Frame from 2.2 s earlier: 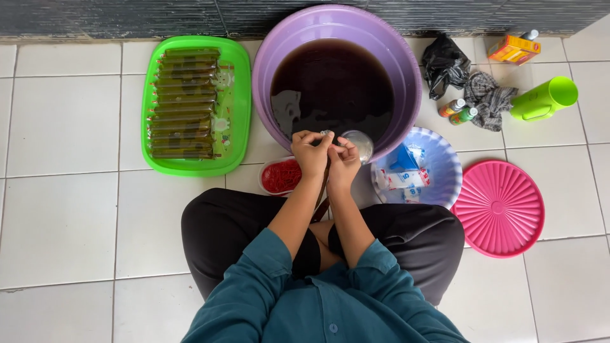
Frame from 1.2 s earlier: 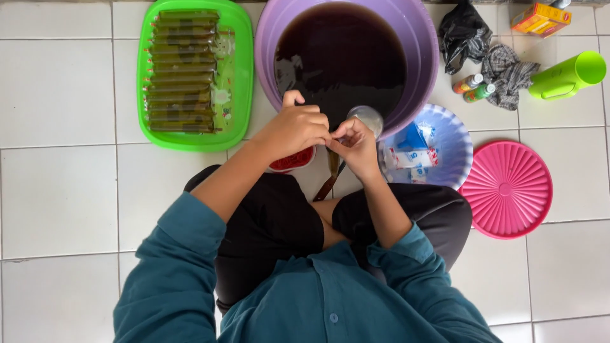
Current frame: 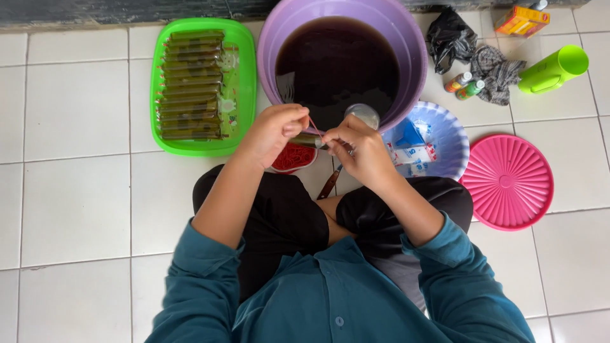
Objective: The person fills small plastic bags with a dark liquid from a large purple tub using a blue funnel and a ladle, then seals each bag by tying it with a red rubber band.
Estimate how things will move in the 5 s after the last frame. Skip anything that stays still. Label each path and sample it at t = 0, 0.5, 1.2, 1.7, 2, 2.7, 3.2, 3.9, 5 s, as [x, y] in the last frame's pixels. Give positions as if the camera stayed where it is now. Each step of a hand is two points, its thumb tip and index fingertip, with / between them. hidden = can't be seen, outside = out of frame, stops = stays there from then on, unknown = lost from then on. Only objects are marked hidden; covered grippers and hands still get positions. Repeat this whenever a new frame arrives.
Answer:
plastic bag filled with dark liquid: [304, 140] [314, 147] [315, 142] [309, 176] [302, 162] [316, 127] [326, 123] [330, 121] [318, 156]
red rubber band: [313, 125] [318, 126] [327, 123] [322, 150] [313, 146] [322, 103] [328, 106] [335, 110] [315, 128]
left hand: [310, 113]/[311, 124] [324, 110]/[323, 98] [330, 127]/[330, 122] [325, 165]/[322, 160] [320, 159]/[316, 154] [320, 96]/[323, 100] [328, 101]/[329, 104] [338, 116]/[327, 99] [311, 127]/[327, 120]
right hand: [333, 139]/[325, 140] [327, 134]/[321, 134] [328, 131]/[330, 131] [322, 153]/[333, 150] [318, 149]/[310, 134] [341, 97]/[340, 97] [336, 90]/[334, 78] [335, 107]/[372, 69] [324, 142]/[341, 122]

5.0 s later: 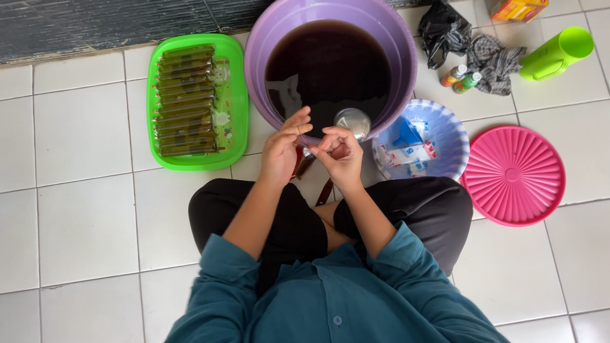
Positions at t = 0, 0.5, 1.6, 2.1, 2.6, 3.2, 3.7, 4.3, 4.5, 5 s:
plastic bag filled with dark liquid: [305, 164] [306, 156] hidden [303, 164] [302, 157] [297, 155] [301, 155] [291, 167] [236, 138] [194, 157]
red rubber band: [300, 136] [315, 135] hidden hidden [310, 140] [313, 147] [314, 149] hidden hidden hidden
left hand: [295, 136]/[312, 127] [310, 128]/[313, 121] [310, 146]/[310, 150] [307, 140]/[310, 142] [302, 135]/[303, 139] [312, 144]/[312, 147] [318, 152]/[311, 142] [304, 145]/[294, 132] [216, 123]/[205, 119] [163, 151]/[152, 163]
right hand: [311, 150]/[326, 129] [312, 137]/[324, 125] [311, 152]/[311, 146] [311, 143]/[313, 145] [323, 138]/[328, 131] [317, 137]/[317, 117] [319, 141]/[321, 127] [311, 140]/[309, 142] [318, 147]/[315, 148] [326, 150]/[321, 152]

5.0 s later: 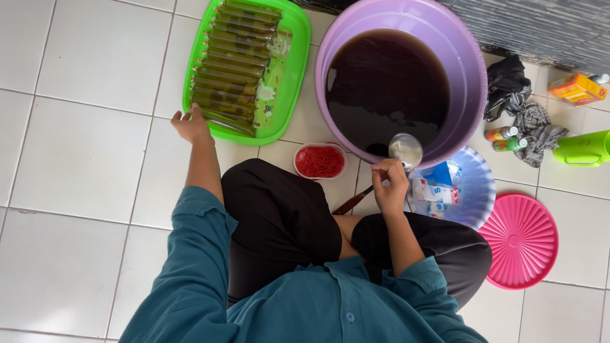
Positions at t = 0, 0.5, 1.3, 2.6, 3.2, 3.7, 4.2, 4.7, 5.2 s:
empty clear plastic bag: hidden hidden hidden [436, 193] [391, 170] [338, 185] [347, 165] [349, 164] [359, 174]
blue plastic funnel: [437, 174] [437, 174] [437, 174] [437, 174] [437, 174] [437, 174] [435, 170] [495, 152] [411, 155]
left hand: [195, 105]/[178, 113] [253, 124]/[229, 117] [339, 171]/[341, 157] [337, 170]/[340, 157] [382, 182]/[393, 184] [340, 129]/[349, 123] [359, 146]/[359, 144] [368, 154]/[358, 144] [373, 166]/[373, 163]
right hand: [377, 167]/[374, 168] [468, 166]/[470, 162] [422, 183]/[426, 182] [439, 179]/[444, 181] [355, 200]/[352, 204] [362, 207]/[361, 203] [433, 179]/[444, 168] [484, 166]/[494, 164] [419, 173]/[415, 168]

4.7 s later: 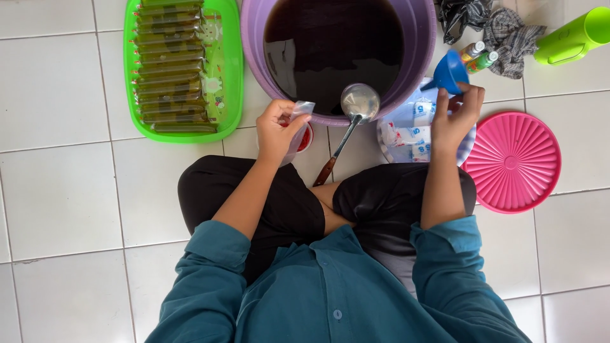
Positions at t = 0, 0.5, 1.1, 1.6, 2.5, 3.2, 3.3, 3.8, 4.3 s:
empty clear plastic bag: [295, 131] [310, 139] [313, 137] [315, 140] hidden hidden hidden hidden hidden
blue plastic funnel: [448, 74] [352, 103] [347, 108] [339, 113] [306, 110] [246, 69] [240, 65] [234, 66] [240, 60]
metal ladle with wooden handle: [344, 139] [344, 139] [344, 139] [344, 139] [344, 139] [347, 121] [360, 118] [386, 101] [307, 84]
left hand: [312, 115]/[299, 108] [322, 127]/[321, 123] [326, 133]/[326, 120] [329, 137]/[327, 124] [311, 115]/[305, 115] [249, 78]/[245, 80] [242, 69]/[238, 77] [240, 72]/[236, 83] [249, 70]/[242, 85]
right hand: [442, 92]/[452, 87] [366, 120]/[361, 116] [363, 120]/[361, 118] [351, 125]/[351, 122] [362, 134]/[361, 136] [344, 141]/[335, 127] [351, 127]/[347, 118] [394, 88]/[394, 88] [302, 86]/[301, 82]

